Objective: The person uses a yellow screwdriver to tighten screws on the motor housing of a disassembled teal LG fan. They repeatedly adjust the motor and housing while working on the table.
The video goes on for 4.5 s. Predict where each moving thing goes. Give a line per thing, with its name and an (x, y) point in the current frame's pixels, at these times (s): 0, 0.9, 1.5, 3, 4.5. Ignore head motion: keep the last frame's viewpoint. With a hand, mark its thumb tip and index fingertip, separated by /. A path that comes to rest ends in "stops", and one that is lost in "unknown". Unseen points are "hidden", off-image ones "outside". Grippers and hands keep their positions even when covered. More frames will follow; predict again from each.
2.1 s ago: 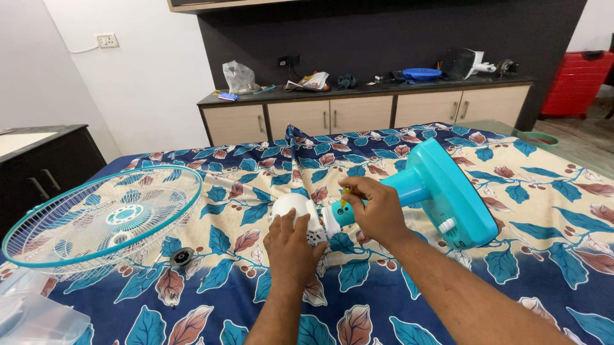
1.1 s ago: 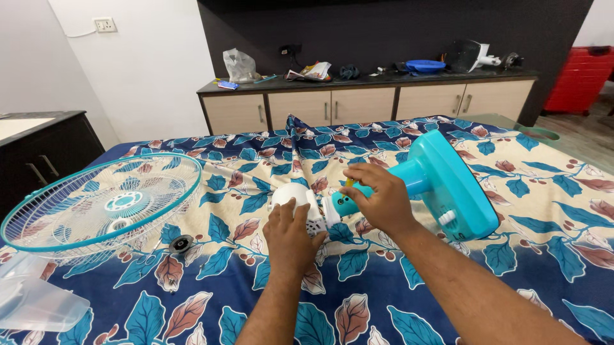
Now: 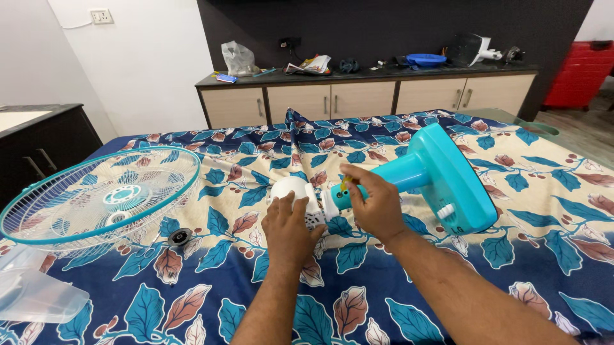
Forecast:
yellow screwdriver: (343, 185) (344, 185) (343, 183) (403, 243) (404, 243)
left hand: (323, 228)/(305, 198) (323, 228)/(305, 198) (323, 228)/(305, 198) (355, 211)/(360, 209) (341, 205)/(349, 200)
right hand: (345, 184)/(342, 169) (343, 183)/(336, 167) (339, 188)/(336, 172) (396, 220)/(394, 215) (394, 219)/(391, 214)

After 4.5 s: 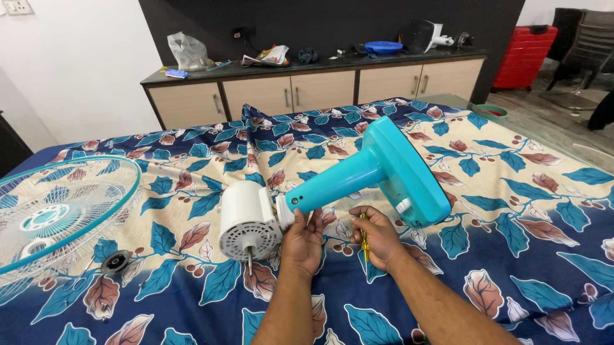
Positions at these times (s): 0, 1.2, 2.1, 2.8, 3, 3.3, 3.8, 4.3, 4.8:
yellow screwdriver: (365, 243) (343, 215) (296, 185) (297, 188) (301, 187) (300, 186) (299, 186) (302, 186) (304, 188)
right hand: (353, 219)/(351, 214) (345, 201)/(343, 188) (294, 183)/(291, 170) (299, 186)/(289, 175) (299, 191)/(299, 171) (301, 188)/(302, 174) (302, 186)/(299, 170) (302, 186)/(302, 166) (301, 189)/(305, 176)

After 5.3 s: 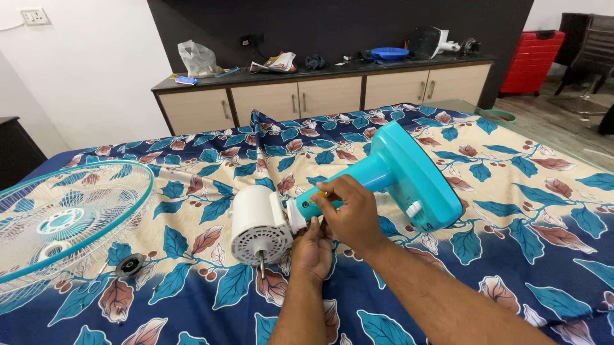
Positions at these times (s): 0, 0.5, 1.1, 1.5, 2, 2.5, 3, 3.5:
yellow screwdriver: (321, 195) (313, 196) (342, 210) (355, 217) (359, 241) (358, 239) (325, 202) (315, 193)
left hand: (313, 218)/(317, 210) (314, 218)/(318, 210) (313, 219)/(322, 212) (313, 219)/(318, 210) (295, 213)/(316, 208) stops
right hand: (312, 199)/(319, 189) (313, 197)/(312, 181) (312, 212)/(307, 205) (374, 200)/(374, 191) (372, 220)/(371, 215) (365, 219)/(366, 214) (329, 194)/(341, 182) (314, 192)/(323, 181)

